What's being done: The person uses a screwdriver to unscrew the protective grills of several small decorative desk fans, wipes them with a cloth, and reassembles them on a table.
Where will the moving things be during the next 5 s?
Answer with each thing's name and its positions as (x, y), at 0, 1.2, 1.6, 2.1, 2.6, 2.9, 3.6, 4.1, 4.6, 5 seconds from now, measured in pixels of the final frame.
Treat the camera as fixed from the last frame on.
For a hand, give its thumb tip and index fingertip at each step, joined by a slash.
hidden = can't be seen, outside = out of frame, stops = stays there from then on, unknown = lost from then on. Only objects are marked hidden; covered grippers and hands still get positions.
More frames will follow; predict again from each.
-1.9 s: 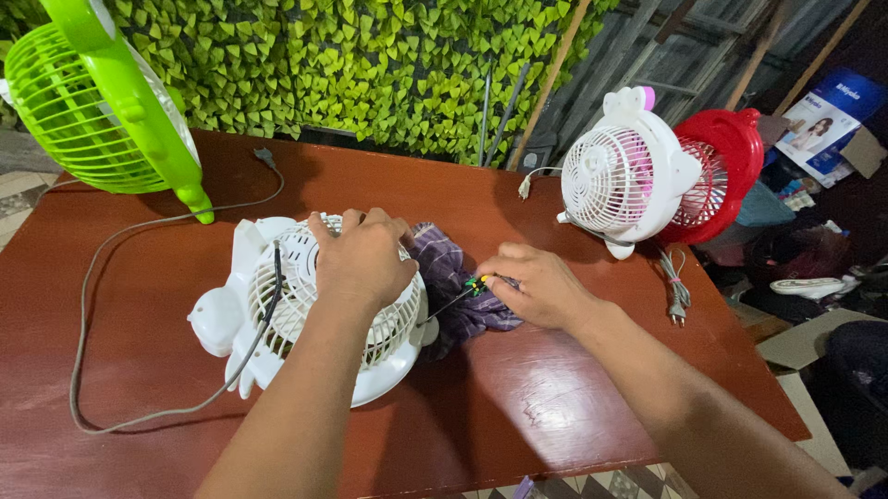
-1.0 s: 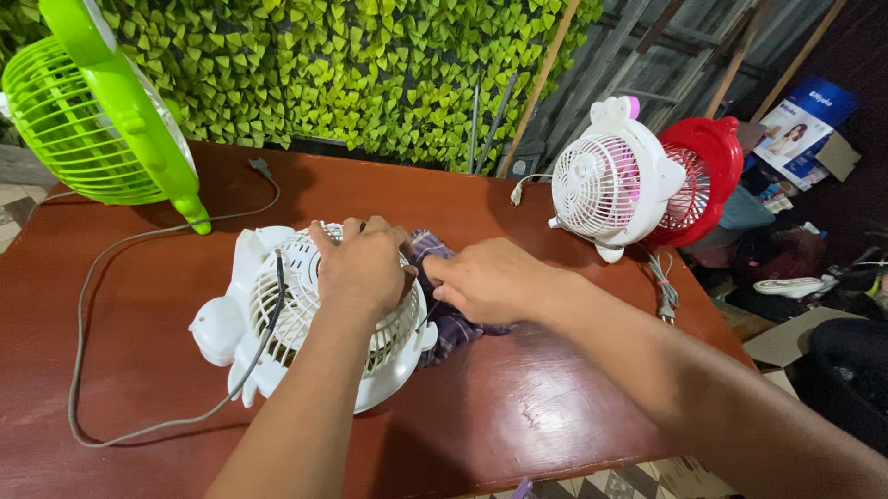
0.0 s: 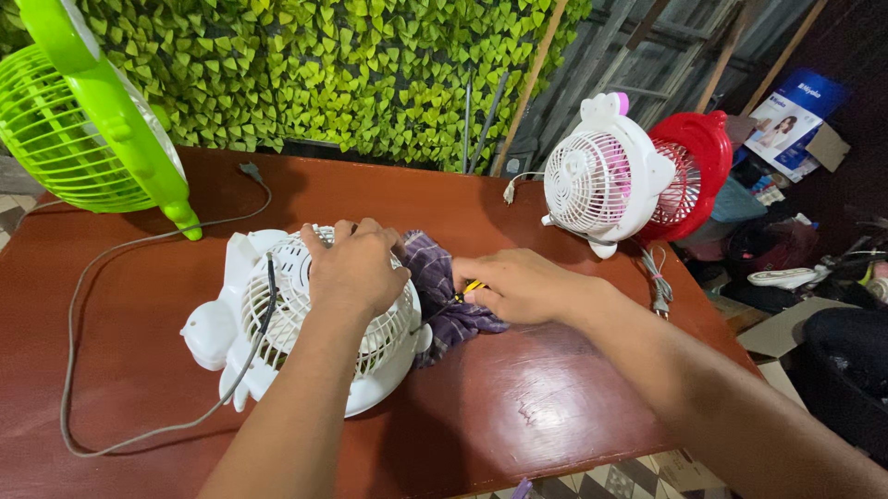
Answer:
yellow and black screwdriver: (465, 292) (423, 305) (430, 300) (447, 287) (443, 281) (431, 295) (425, 321) (432, 329) (414, 328) (411, 335)
left hand: (398, 277)/(396, 255) (390, 267)/(393, 254) (403, 276)/(397, 258) (405, 275)/(363, 228) (402, 273)/(361, 232) (397, 278)/(360, 232) (396, 287)/(360, 232) (394, 287)/(356, 238) (391, 294)/(357, 242) (393, 300)/(359, 245)
right hand: (467, 302)/(463, 286) (418, 294)/(439, 280) (428, 297)/(432, 278) (449, 285)/(446, 269) (442, 279)/(445, 258) (419, 302)/(425, 281) (421, 313)/(435, 301) (430, 324)/(434, 300) (414, 314)/(416, 293) (418, 334)/(398, 308)

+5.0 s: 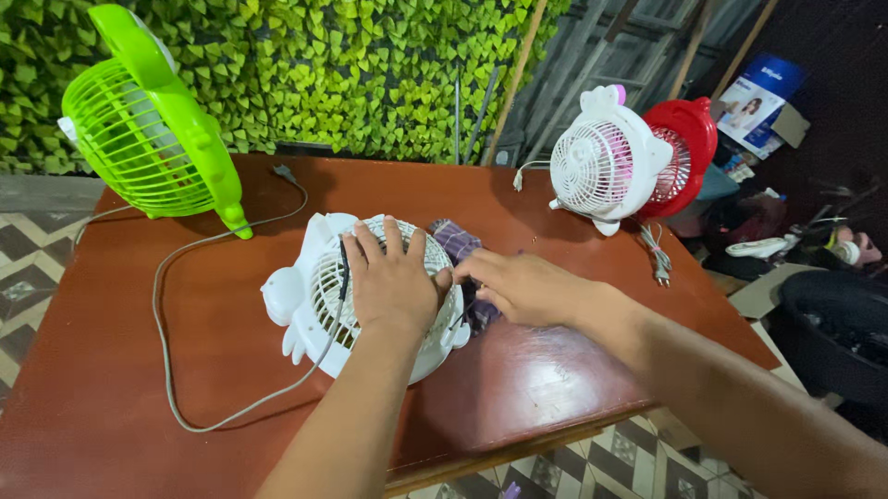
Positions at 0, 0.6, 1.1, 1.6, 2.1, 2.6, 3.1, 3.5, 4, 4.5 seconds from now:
white animal-shaped desk fan: (373, 297) (381, 300) (386, 310) (386, 308) (386, 305) stops
yellow and black screwdriver: (473, 301) (474, 302) (477, 305) (486, 318) (487, 307) (469, 311) (469, 306) (475, 311) (487, 308) (482, 304)
left hand: (451, 273)/(415, 229) (441, 275)/(415, 227) (427, 284)/(407, 232) (412, 282)/(405, 232) (432, 283)/(412, 228) (446, 277)/(417, 231) (450, 272)/(417, 234) (454, 276)/(418, 237) (451, 275)/(418, 233) (442, 271)/(421, 229)
right hand: (479, 299)/(459, 279) (477, 297)/(445, 279) (478, 293)/(445, 279) (480, 304)/(437, 295) (491, 296)/(449, 277) (461, 302)/(443, 275) (477, 297)/(441, 268) (475, 299)/(451, 272) (491, 300)/(452, 264) (479, 298)/(447, 271)

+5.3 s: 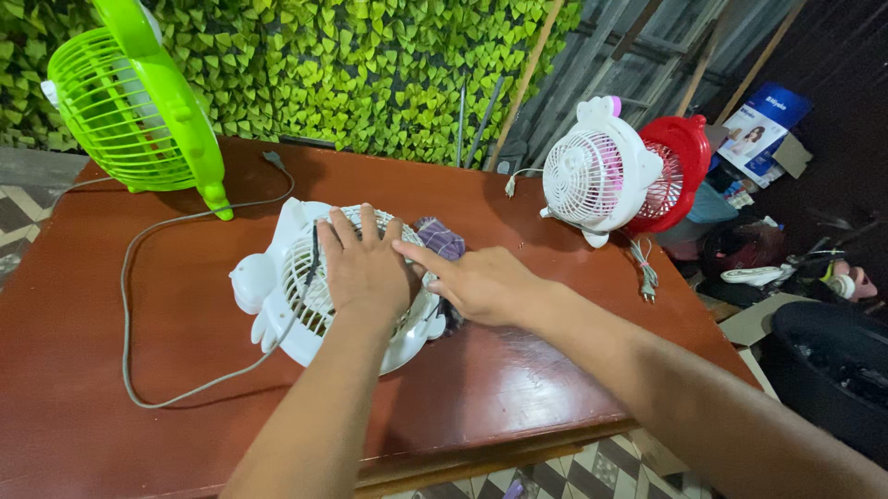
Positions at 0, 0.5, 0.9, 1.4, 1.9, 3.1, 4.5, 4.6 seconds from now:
yellow and black screwdriver: (438, 304) (434, 289) (438, 279) (441, 286) (435, 304) (433, 299) (435, 284) (440, 275)
left hand: (418, 261)/(393, 216) (432, 289)/(426, 273) (440, 299)/(434, 282) (442, 307)/(436, 289) (411, 289)/(420, 233) (405, 288)/(416, 240) (426, 284)/(426, 281) (435, 293)/(430, 284)
right hand: (431, 290)/(400, 240) (439, 272)/(413, 208) (443, 281)/(456, 268) (439, 275)/(459, 270) (439, 288)/(461, 283) (437, 292)/(460, 286) (441, 280)/(460, 270) (440, 282)/(452, 268)

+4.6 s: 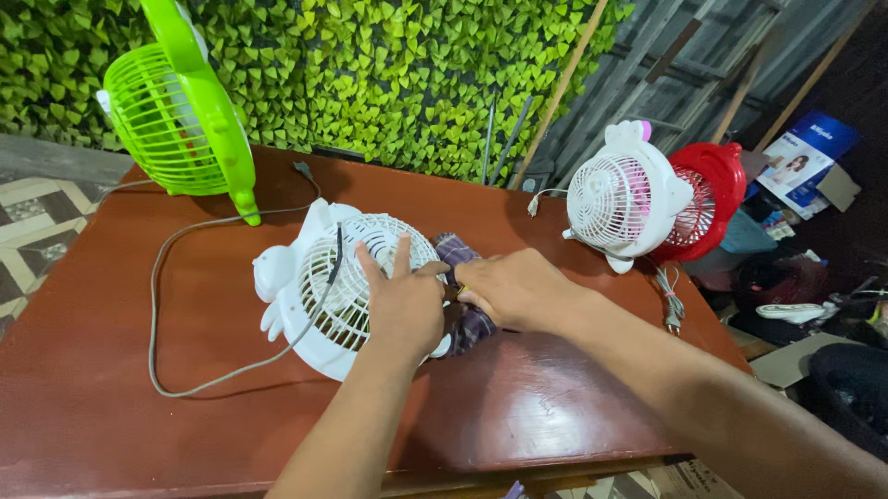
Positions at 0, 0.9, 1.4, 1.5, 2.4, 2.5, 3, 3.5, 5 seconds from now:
yellow and black screwdriver: (459, 292) (459, 304) (457, 307) (455, 307) (463, 318) (464, 318) (455, 320) (452, 324) (447, 320)
left hand: (453, 310)/(448, 301) (465, 311)/(446, 300) (464, 316)/(441, 306) (461, 317)/(446, 304) (432, 313)/(433, 243) (433, 313)/(432, 243) (436, 309)/(434, 244) stops
right hand: (459, 300)/(472, 286) (457, 298)/(477, 287) (457, 300)/(477, 298) (456, 306)/(475, 295) (469, 318)/(481, 303) (473, 313)/(495, 309) (464, 319)/(475, 307) (464, 325)/(471, 314) (460, 319)/(453, 308)

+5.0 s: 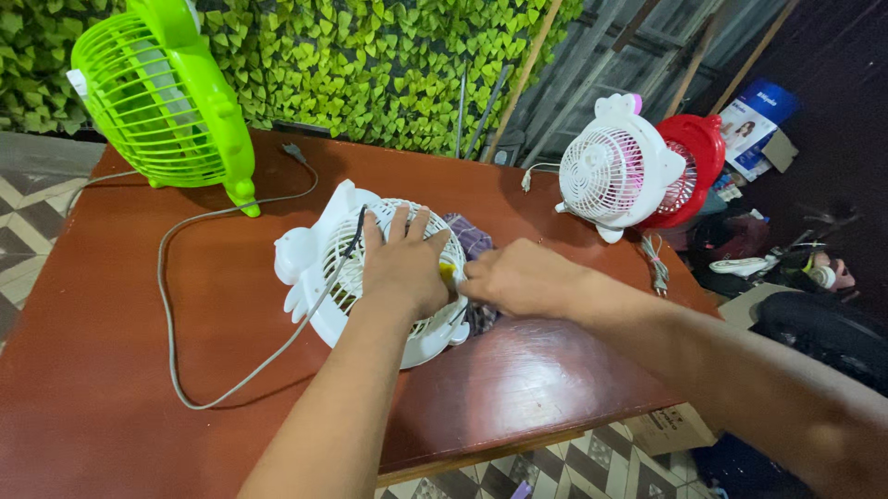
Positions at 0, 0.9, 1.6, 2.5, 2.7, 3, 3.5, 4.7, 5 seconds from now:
white animal-shaped desk fan: (379, 279) (382, 278) (387, 277) (385, 279) (384, 280) (383, 278) (389, 283) (404, 281) (404, 283)
yellow and black screwdriver: (465, 304) (488, 297) (480, 309) (476, 309) (481, 298) (480, 307) hidden (521, 313) (521, 313)
left hand: (448, 292)/(444, 232) (450, 296)/(444, 233) (452, 295)/(448, 232) (452, 302)/(446, 232) (453, 296)/(446, 233) (456, 298)/(445, 233) (456, 257)/(426, 238) (447, 261)/(442, 240) (447, 261)/(443, 241)
right hand: (479, 301)/(471, 290) (494, 306)/(484, 293) (493, 306)/(484, 302) (481, 299)/(488, 296) (489, 306)/(487, 289) (480, 301)/(500, 302) (547, 283)/(544, 287) (536, 242)/(532, 238) (535, 245)/(531, 240)

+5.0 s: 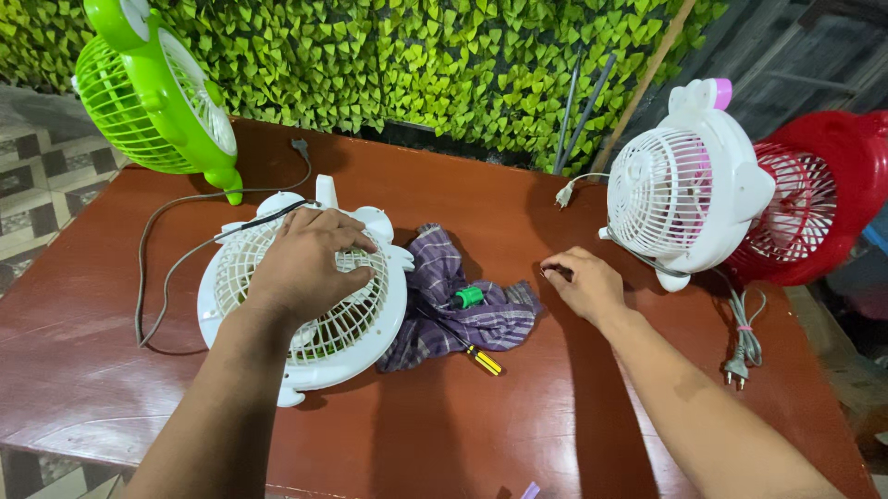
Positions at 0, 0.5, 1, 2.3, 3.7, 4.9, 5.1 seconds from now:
yellow and black screwdriver: (479, 356) (479, 356) (479, 356) hidden hidden (433, 307) (425, 300)
small metal screw: (541, 269) (541, 269) (523, 272) (339, 252) (361, 322) hidden hidden
left hand: (368, 277)/(369, 253) (364, 277)/(364, 251) (365, 272)/(365, 246) (363, 263)/(365, 256) (372, 275)/(390, 243) stops
right hand: (548, 275)/(545, 268) (545, 275)/(541, 269) (539, 275)/(543, 271) (382, 256)/(381, 254) (397, 328)/(398, 317) (461, 310)/(460, 294) (456, 304)/(452, 285)

